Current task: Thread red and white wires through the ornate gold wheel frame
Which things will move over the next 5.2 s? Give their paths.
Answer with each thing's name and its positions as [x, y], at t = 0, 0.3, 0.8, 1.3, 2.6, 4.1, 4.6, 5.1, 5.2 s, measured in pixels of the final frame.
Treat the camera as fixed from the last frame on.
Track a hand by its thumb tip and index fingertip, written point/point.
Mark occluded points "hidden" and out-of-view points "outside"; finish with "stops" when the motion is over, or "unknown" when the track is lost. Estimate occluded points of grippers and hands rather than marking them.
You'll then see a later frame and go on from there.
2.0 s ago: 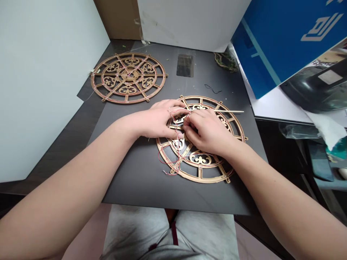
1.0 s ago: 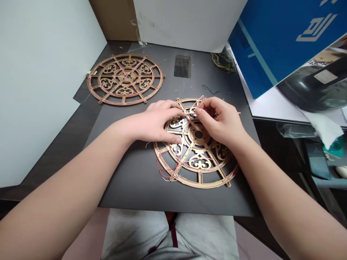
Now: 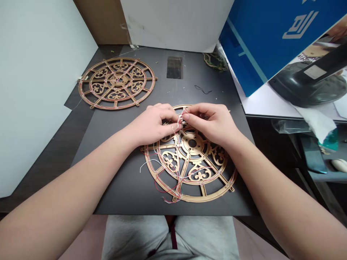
left hand: [182, 128]/[181, 127] [182, 126]/[178, 127] [183, 122]/[178, 124] [176, 136]/[181, 123] [177, 139]/[181, 124] stops
right hand: [185, 116]/[184, 117] [185, 129]/[187, 131] [177, 132]/[182, 135] [180, 128]/[186, 134] [180, 127]/[184, 131] [178, 131]/[182, 133] [180, 128]/[183, 131] [182, 126]/[187, 131] [182, 126]/[187, 131]

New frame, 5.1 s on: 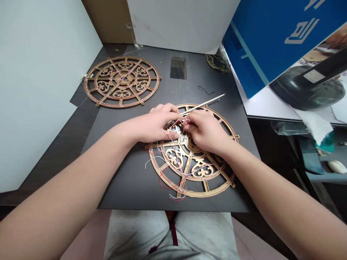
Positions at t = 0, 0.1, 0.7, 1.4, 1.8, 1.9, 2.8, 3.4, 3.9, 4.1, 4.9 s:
ornate gold wheel frame: [194, 142] [194, 142] [195, 142] [198, 147] [199, 147] [197, 149] [194, 133] [197, 133] stops
red and white wires: [170, 152] [170, 152] [169, 152] [168, 159] [168, 159] [168, 162] [178, 157] stops
thin wooden stick: [202, 105] [202, 105] [202, 105] [199, 112] [225, 98] [226, 99] [245, 119] [252, 147] [243, 163] [244, 169] [231, 176]
left hand: [180, 138]/[184, 124] [180, 138]/[185, 124] [184, 133]/[183, 123] [186, 137]/[182, 138] [188, 135]/[185, 136] [187, 136]/[183, 136] [178, 131]/[177, 132] [180, 135]/[174, 135] [180, 132]/[178, 136] [181, 133]/[180, 136] [185, 130]/[181, 134]
right hand: [186, 125]/[190, 130] [186, 125]/[190, 130] [183, 122]/[185, 121] [198, 111]/[196, 111] [222, 109]/[226, 110] [207, 128]/[216, 119] [210, 124]/[203, 132] [208, 144]/[212, 146] [196, 151]/[204, 152] [194, 153]/[204, 154] [190, 153]/[200, 157]

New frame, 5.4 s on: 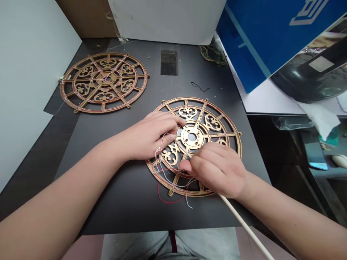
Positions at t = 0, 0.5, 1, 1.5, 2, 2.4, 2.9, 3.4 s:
ornate gold wheel frame: [192, 139] [192, 139] [192, 139] [192, 139] [193, 141] [193, 142] [191, 145] [194, 147]
red and white wires: [169, 169] [169, 169] [169, 169] [170, 170] [170, 173] [171, 173] [172, 177] [173, 178]
thin wooden stick: [230, 207] [230, 209] [230, 208] [235, 207] [237, 206] [233, 199] [241, 123] [243, 198]
left hand: [179, 137]/[174, 140] [178, 136]/[173, 140] [178, 137]/[174, 140] [178, 136]/[174, 139] [178, 139]/[175, 142] [180, 138]/[176, 143] [177, 139]/[182, 141] [181, 140]/[177, 144]
right hand: [183, 164]/[194, 169] [181, 165]/[195, 170] [183, 162]/[196, 168] [184, 166]/[195, 171] [182, 167]/[195, 168] [185, 159]/[198, 168] [175, 130]/[195, 142] [184, 148]/[201, 165]

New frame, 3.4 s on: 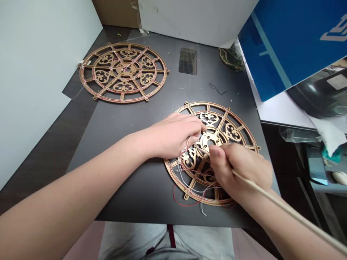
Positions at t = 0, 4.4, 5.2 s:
ornate gold wheel frame: [211, 147] hidden [178, 134]

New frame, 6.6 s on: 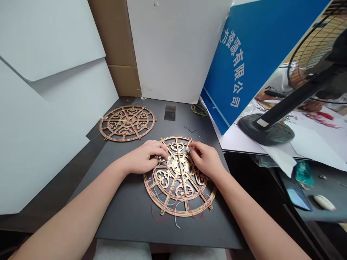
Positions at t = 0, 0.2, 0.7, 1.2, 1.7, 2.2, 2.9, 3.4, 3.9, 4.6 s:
red and white wires: [167, 192] [166, 192] [166, 192] [166, 194] [166, 193] [169, 196] [175, 195] stops
thin wooden stick: [181, 168] [181, 168] [181, 168] [181, 168] [183, 179] [210, 142] [196, 160] [194, 158] [191, 156] [192, 167]
left hand: [155, 159]/[167, 163] [168, 162]/[166, 166] [167, 168]/[161, 169] [165, 167]/[164, 169] [167, 168]/[164, 170] [168, 167]/[165, 169] [170, 166]/[168, 166] [171, 168]/[169, 167] stops
right hand: [192, 149]/[188, 148] [191, 150]/[188, 149] [196, 145]/[193, 144] [185, 159]/[176, 159] [183, 165]/[177, 167] [200, 148]/[199, 147] [182, 168]/[184, 166] [176, 167]/[178, 166] [174, 166]/[176, 164] [175, 171]/[175, 170]

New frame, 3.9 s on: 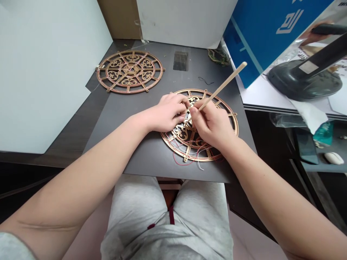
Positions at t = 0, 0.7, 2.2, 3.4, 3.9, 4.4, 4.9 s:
red and white wires: [185, 147] [185, 147] [189, 153] [187, 149] stops
thin wooden stick: [218, 91] [218, 104] [221, 101] [222, 109] [222, 100] [224, 100] [220, 100]
right hand: [191, 111]/[192, 112] [191, 117]/[191, 117] [191, 119]/[191, 120] [192, 115]/[193, 118] stops

